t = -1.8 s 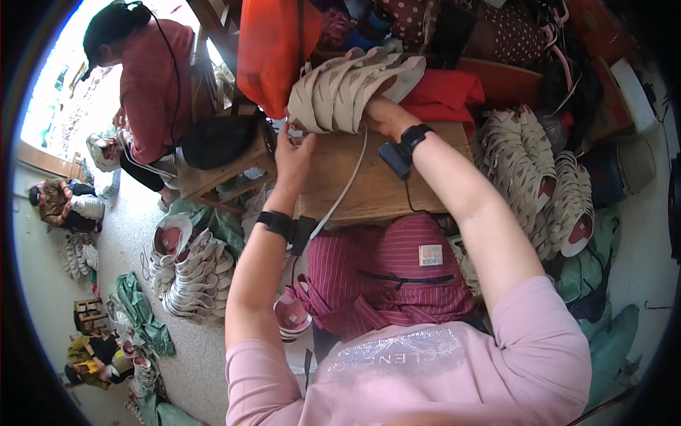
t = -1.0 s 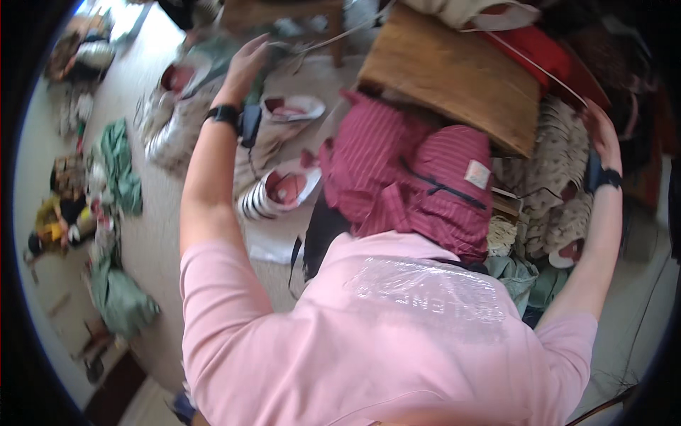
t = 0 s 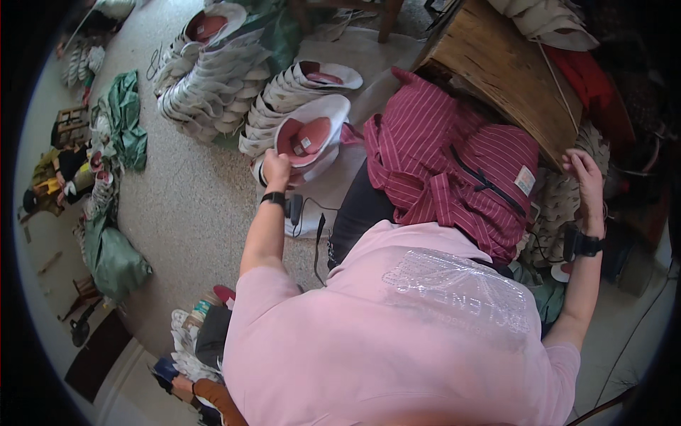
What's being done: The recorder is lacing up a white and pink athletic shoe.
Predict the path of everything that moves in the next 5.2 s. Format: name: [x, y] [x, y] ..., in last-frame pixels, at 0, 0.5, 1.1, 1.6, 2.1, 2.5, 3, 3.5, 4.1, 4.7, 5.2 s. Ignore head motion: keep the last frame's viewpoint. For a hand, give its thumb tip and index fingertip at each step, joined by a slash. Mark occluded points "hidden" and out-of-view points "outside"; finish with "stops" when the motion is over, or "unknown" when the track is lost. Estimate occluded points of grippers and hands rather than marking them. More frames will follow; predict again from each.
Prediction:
white and pink shoe upper: [311, 165] [479, 77] [616, 174] [578, 196] [527, 195] [510, 188] [512, 180] stops
white and pink shoe upper: [313, 130] [412, 112] [500, 80] [527, 83] [504, 70] stops
bundle of white shoelaces: [521, 239] [521, 239] [521, 239] [521, 239] [521, 239] [521, 239] [521, 239] [521, 239] [521, 239] [521, 239] [511, 227]
left hand: [281, 154]/[277, 157] [340, 62]/[341, 53] outside [515, 52]/[525, 37] [524, 156]/[532, 134] [506, 142]/[508, 125] [487, 161]/[501, 145] [510, 178]/[519, 167] [512, 210]/[524, 205] [510, 201]/[513, 195] [487, 172]/[488, 167]
right hand: [574, 156]/[567, 151] [483, 123]/[474, 97] [611, 203]/[619, 182] [569, 213]/[584, 198] [558, 197]/[559, 185] [543, 157]/[530, 147] [478, 208]/[480, 208] [515, 203]/[509, 205] [572, 211]/[566, 204] [558, 201]/[562, 193] [476, 197]/[491, 193]

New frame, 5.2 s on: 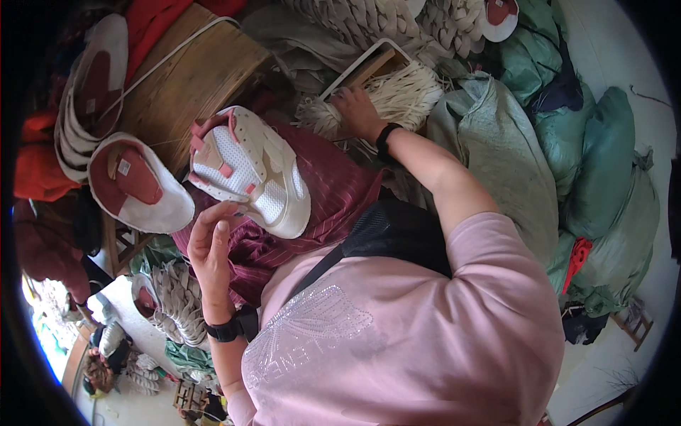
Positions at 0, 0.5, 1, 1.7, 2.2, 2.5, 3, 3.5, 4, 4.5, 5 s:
bundle of white shoelaces: [378, 101] [374, 60] [379, 79] [350, 83] stops
flat white shoelace: hidden hidden hidden hidden [330, 135] [245, 249] [287, 228] [280, 210] [276, 192] [266, 166] [271, 171]
left hand: [222, 222]/[226, 206] [200, 228]/[203, 213] [210, 224]/[212, 208] [215, 218]/[217, 201] [246, 236]/[264, 208] [238, 218]/[252, 193] [275, 239]/[296, 238] [263, 218]/[275, 214] [275, 222]/[282, 211] [253, 190]/[250, 176] [263, 187]/[256, 172]
right hand: [338, 122]/[339, 101] [379, 52]/[373, 41] [386, 86]/[384, 77] [371, 97]/[376, 99] [298, 186]/[291, 183] [297, 237]/[294, 238] [255, 201]/[253, 210] [258, 161]/[264, 177] [248, 155]/[240, 171] [278, 151]/[272, 146] [274, 170]/[270, 166]

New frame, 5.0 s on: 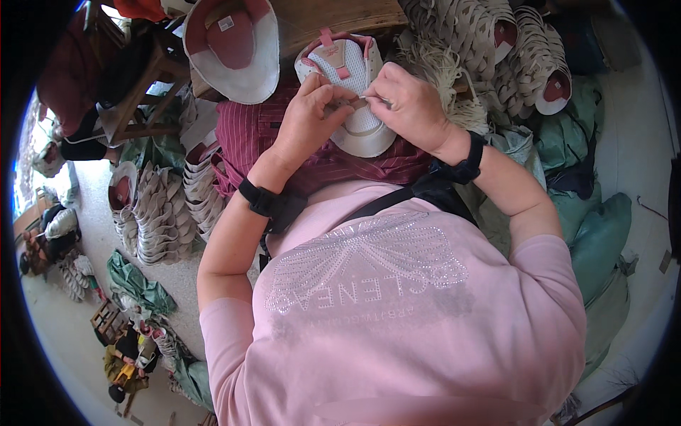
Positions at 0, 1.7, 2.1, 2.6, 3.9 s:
right hand: [373, 100]/[372, 95] [362, 101]/[362, 97] [366, 100]/[371, 90] [363, 90]/[367, 81] [361, 99]/[362, 97]

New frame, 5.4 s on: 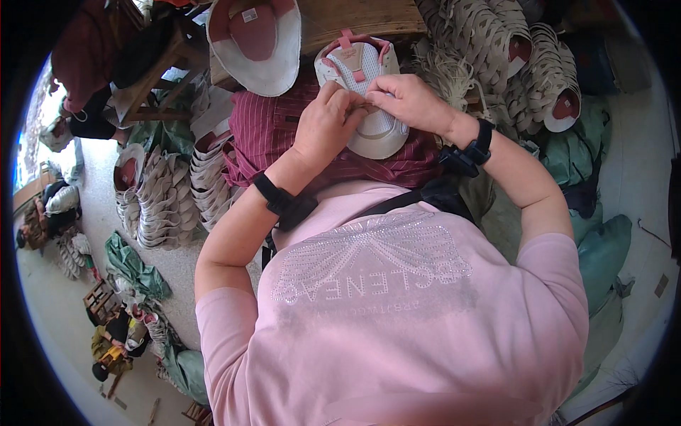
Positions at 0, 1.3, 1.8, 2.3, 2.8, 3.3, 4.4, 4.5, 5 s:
flat white shoelace: [367, 104] [364, 104] [357, 105] [357, 102] [356, 103] [356, 104] [359, 101] [361, 102] [385, 95]
left hand: [362, 114]/[358, 103] [157, 240]/[162, 238] [180, 208]/[180, 204] [305, 90]/[310, 81] [344, 111]/[342, 118] [348, 108]/[343, 116] [349, 97]/[342, 93] [351, 95]/[343, 94] [379, 76]/[377, 72]
right hand: [371, 95]/[374, 96] [485, 113]/[484, 118] [557, 124]/[552, 120] [393, 95]/[392, 96] [386, 94]/[387, 88] [388, 98]/[387, 91] [400, 100]/[384, 86] [402, 100]/[387, 86] [401, 97]/[400, 81]

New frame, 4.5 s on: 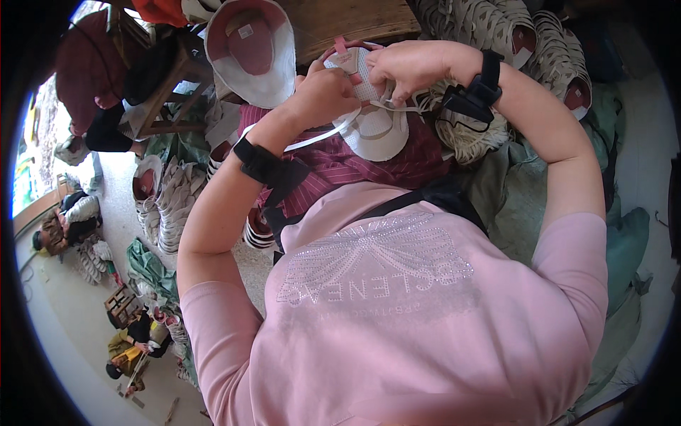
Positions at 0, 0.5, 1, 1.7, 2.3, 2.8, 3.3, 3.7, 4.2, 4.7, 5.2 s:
white and pink shoe upper: [364, 100] [369, 97] [367, 97] [370, 99] [368, 100] [361, 94] [361, 114] [363, 96] stops
flat white shoelace: [362, 106] [383, 98] [376, 98] [355, 103] [349, 106] [336, 99] [403, 57] [353, 99] [360, 98] stops
left hand: [352, 100]/[344, 100] [376, 80]/[374, 77] [383, 69]/[380, 65] [348, 52]/[348, 44] [346, 50]/[347, 48] [328, 46]/[344, 45] [376, 62]/[389, 103] [322, 84]/[320, 96] [348, 111]/[348, 119] [356, 116]/[356, 117] [333, 109]/[330, 117]
right hand: [402, 102]/[386, 90] [400, 99]/[397, 83] [396, 92]/[395, 84] [374, 76]/[371, 74] [357, 63]/[348, 71] [394, 69]/[377, 78] unknown

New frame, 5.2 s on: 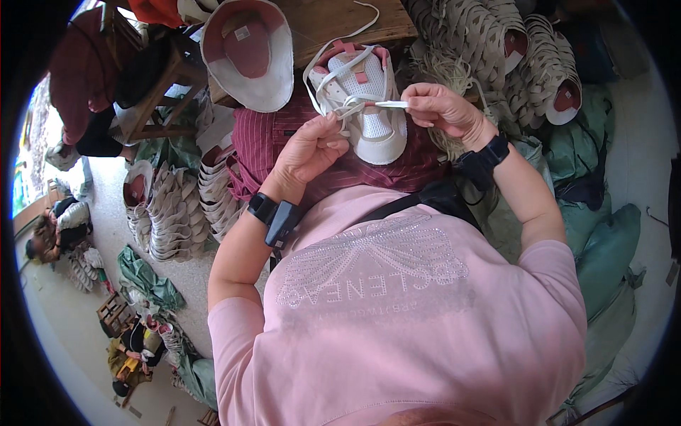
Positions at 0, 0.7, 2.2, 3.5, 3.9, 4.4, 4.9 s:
flat white shoelace: [360, 104] [359, 69] [367, 99] [357, 102] [352, 105] [361, 103] [364, 103]
left hand: [331, 113]/[328, 122] outside [125, 138]/[133, 125] [334, 111]/[332, 115] [332, 110]/[326, 117] [330, 105]/[336, 88] [346, 100]/[337, 99]
right hand: [410, 101]/[407, 107] [391, 166]/[381, 156] [539, 26]/[531, 19] [386, 94]/[388, 92] [377, 100]/[377, 92] [390, 88]/[376, 78] [374, 88]/[379, 86]

